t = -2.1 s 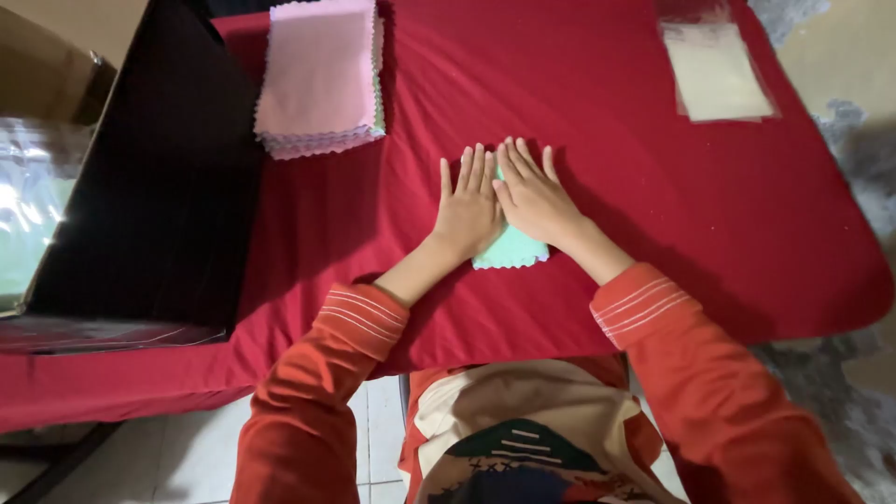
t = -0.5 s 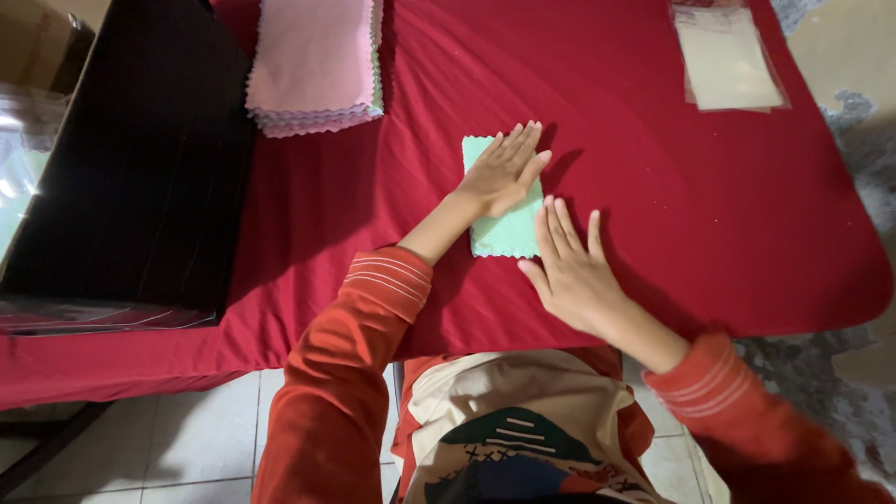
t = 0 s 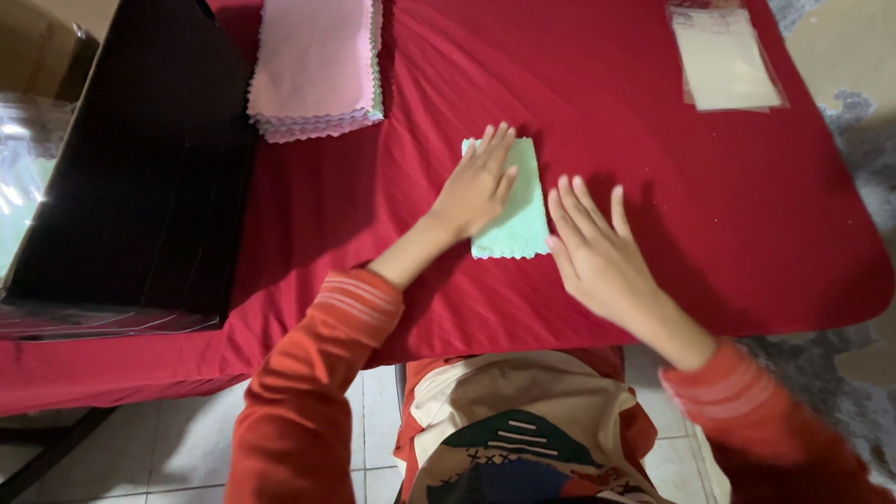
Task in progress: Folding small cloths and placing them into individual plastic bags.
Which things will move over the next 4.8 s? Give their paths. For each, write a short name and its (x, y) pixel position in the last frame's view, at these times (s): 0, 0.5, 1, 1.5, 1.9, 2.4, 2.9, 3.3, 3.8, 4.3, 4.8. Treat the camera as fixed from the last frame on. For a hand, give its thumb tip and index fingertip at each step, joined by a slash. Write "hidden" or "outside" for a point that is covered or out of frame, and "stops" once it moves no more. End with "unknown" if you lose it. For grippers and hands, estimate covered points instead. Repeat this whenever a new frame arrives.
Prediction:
mint green folded cloth: (505, 197) (505, 197) (506, 196) (505, 192) (503, 222) (507, 199) (502, 192) stops
left hand: (517, 168)/(513, 132) (512, 226)/(497, 173) (480, 265)/(477, 231) (477, 235)/(474, 229) (485, 279)/(476, 247) (489, 198)/(479, 196) (476, 172)/(472, 166) (489, 184)/(475, 178) (487, 180)/(467, 177) (475, 168)/(444, 139) (518, 194)/(491, 151)
right hand: (548, 241)/(550, 196) (520, 269)/(525, 215) (559, 263)/(546, 208) (530, 278)/(515, 208) (539, 262)/(506, 245) (522, 199)/(515, 199) (515, 169)/(514, 175) (515, 174)/(531, 165) (475, 211)/(480, 162) (474, 217)/(479, 166) (494, 229)/(478, 167)

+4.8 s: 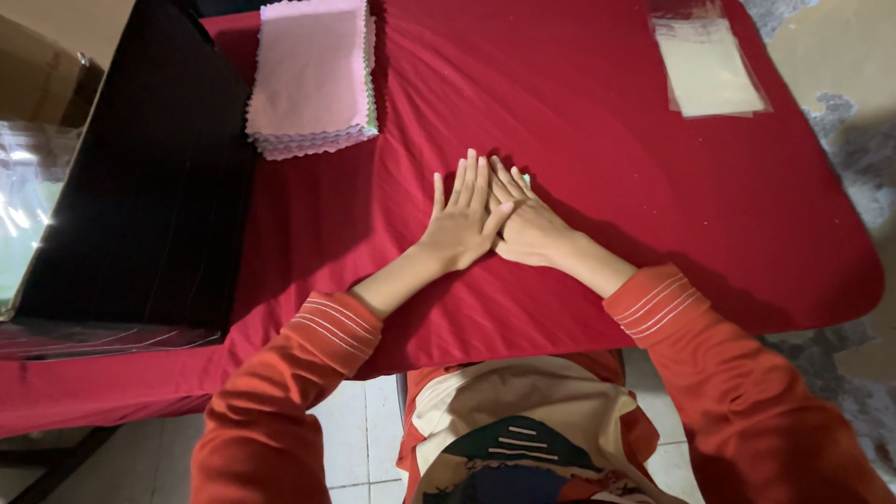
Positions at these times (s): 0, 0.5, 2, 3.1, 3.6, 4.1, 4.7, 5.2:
mint green folded cloth: (498, 203) (498, 203) (506, 185) stops
left hand: (513, 203)/(486, 161) (511, 205)/(484, 166) (497, 166)/(503, 150) (530, 205)/(487, 155) (525, 201)/(486, 156) (532, 212)/(494, 159) (544, 211)/(513, 154) (557, 224)/(531, 169)
right hand: (491, 237)/(474, 177) (493, 242)/(496, 167) (530, 161)/(514, 144) (496, 194)/(508, 146) (512, 197)/(518, 143) (504, 197)/(504, 152) (612, 119)/(620, 82) (664, 111)/(672, 108)

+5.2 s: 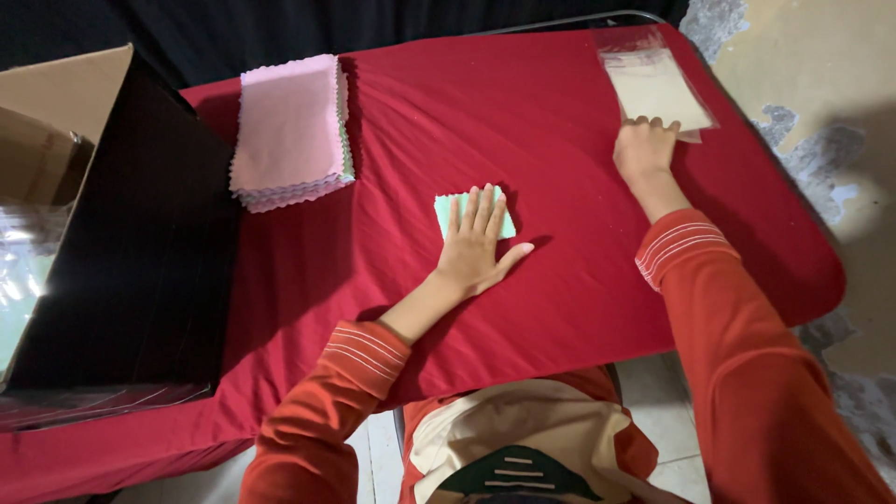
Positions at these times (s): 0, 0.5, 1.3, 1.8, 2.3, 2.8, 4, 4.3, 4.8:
clear plastic bag: (655, 87) (534, 77) (432, 187) (436, 169) (444, 150) (484, 143) (428, 190) (425, 186) (450, 203)
left hand: (532, 249)/(503, 200) (483, 165)/(498, 160) (418, 171)/(443, 158) (435, 181)/(451, 168) (436, 171)/(425, 175) (476, 203)/(454, 155) (431, 177)/(442, 161) (416, 178)/(424, 172) (449, 189)/(454, 195)
right hand: (625, 133)/(632, 130) (531, 114)/(528, 117) (467, 180)/(481, 133) (477, 182)/(475, 173) (472, 176)/(486, 156) (482, 163)/(477, 156) (469, 205)/(466, 201) (462, 201)/(454, 193) (484, 209)/(471, 190)

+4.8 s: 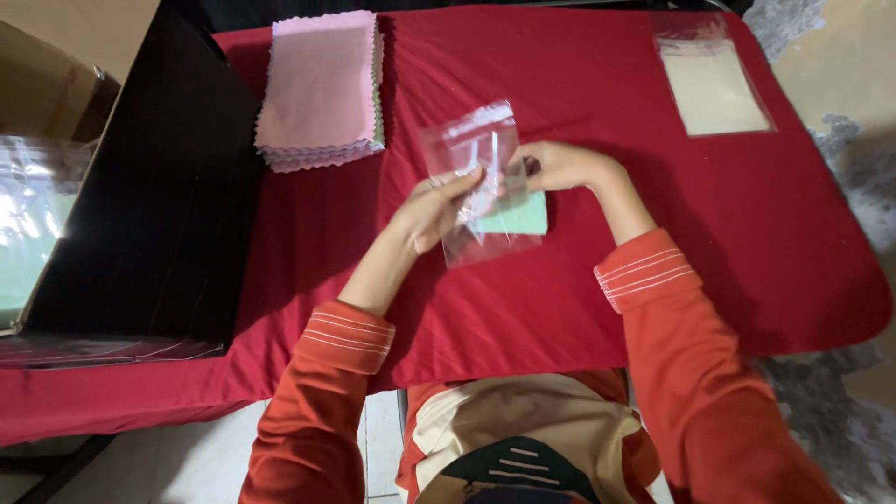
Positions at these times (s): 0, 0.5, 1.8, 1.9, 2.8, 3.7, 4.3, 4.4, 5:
mint green folded cloth: (510, 204) (513, 206) (528, 135) (529, 137) (531, 158) (513, 177) (508, 184) (508, 181) (503, 195)
clear plastic bag: (482, 183) (504, 206) (499, 209) (496, 210) (498, 215) (496, 221) (493, 219) (494, 217) (495, 209)
left hand: (483, 169)/(487, 176) (513, 194)/(520, 195) (508, 206)/(522, 195) (508, 207)/(520, 194) (506, 212)/(516, 185) (499, 205)/(516, 196) (496, 201)/(509, 197) (497, 199)/(511, 190) (495, 194)/(509, 185)
right hand: (515, 194)/(503, 173) (534, 198)/(506, 181) (536, 144)/(546, 110) (537, 145)/(543, 108) (536, 162)/(532, 125) (518, 169)/(506, 142) (513, 169)/(507, 146) (514, 162)/(515, 149) (509, 176)/(513, 169)

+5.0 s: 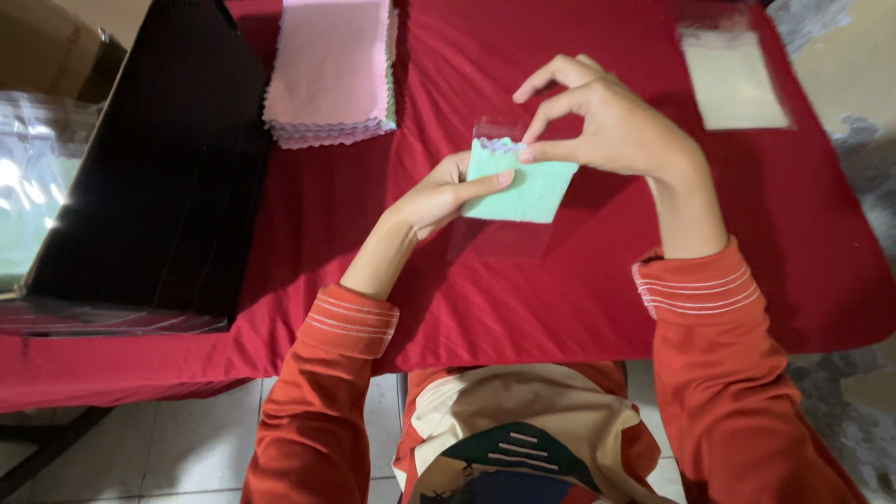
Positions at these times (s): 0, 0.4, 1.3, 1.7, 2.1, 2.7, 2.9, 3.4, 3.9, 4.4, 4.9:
mint green folded cloth: (518, 181) (512, 200) (504, 208) (499, 195) (494, 175) (504, 150) (510, 156) (513, 168) (500, 186) stops
clear plastic bag: (508, 195) (508, 192) (509, 178) (499, 166) (489, 135) (506, 113) (508, 118) (515, 131) (496, 164) stops
left hand: (510, 179)/(523, 171) (516, 177)/(537, 159) (512, 169)/(533, 132) (491, 131)/(522, 111) (477, 125)/(481, 73) (475, 120)/(473, 113) (479, 124)/(476, 125) (484, 126)/(482, 117) (446, 122)/(437, 106) (527, 201)/(488, 156) (527, 193)/(487, 159)
right hand: (524, 161)/(529, 154) (523, 176)/(520, 176) (519, 181)/(500, 173) (533, 115)/(520, 60) (522, 142)/(516, 131) (533, 118)/(531, 113) (533, 115)/(535, 113) (549, 106)/(542, 121) (565, 105)/(570, 95) (493, 202)/(493, 156) (494, 198)/(489, 157)

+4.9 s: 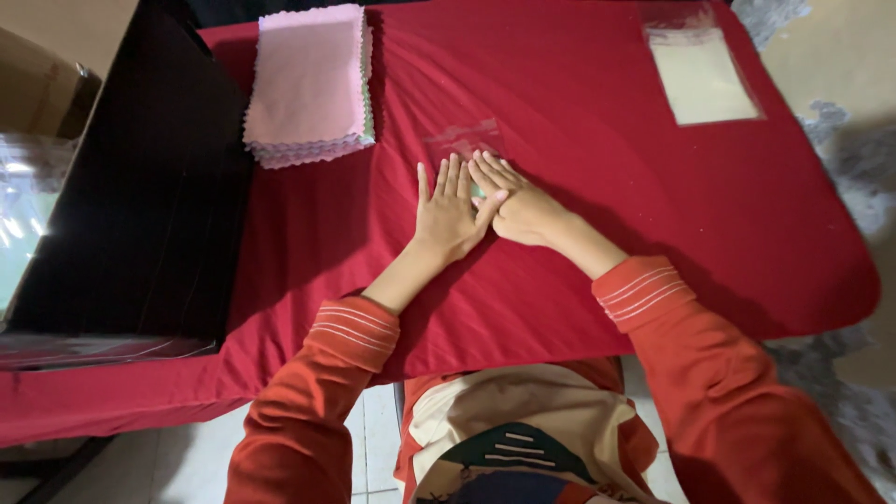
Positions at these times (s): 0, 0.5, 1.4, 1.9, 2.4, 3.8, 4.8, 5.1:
mint green folded cloth: (476, 193) (476, 193) (476, 193) (501, 170) (492, 164) (478, 187) stops
clear plastic bag: (470, 171) (470, 171) (470, 171) (496, 152) (478, 144) (469, 169) stops
left hand: (507, 197)/(467, 166) (484, 175)/(467, 162) (424, 157)/(422, 168) (450, 163)/(453, 163) (449, 163)/(462, 163) (493, 195)/(460, 164) (460, 174)/(451, 171) (437, 159)/(444, 156)
right hand: (476, 204)/(469, 164) (482, 154)/(477, 168) (531, 154)/(527, 154) (520, 164)/(546, 115) (489, 191)/(479, 144) (485, 199)/(464, 159) (500, 156)/(481, 140) (508, 152)/(489, 146)

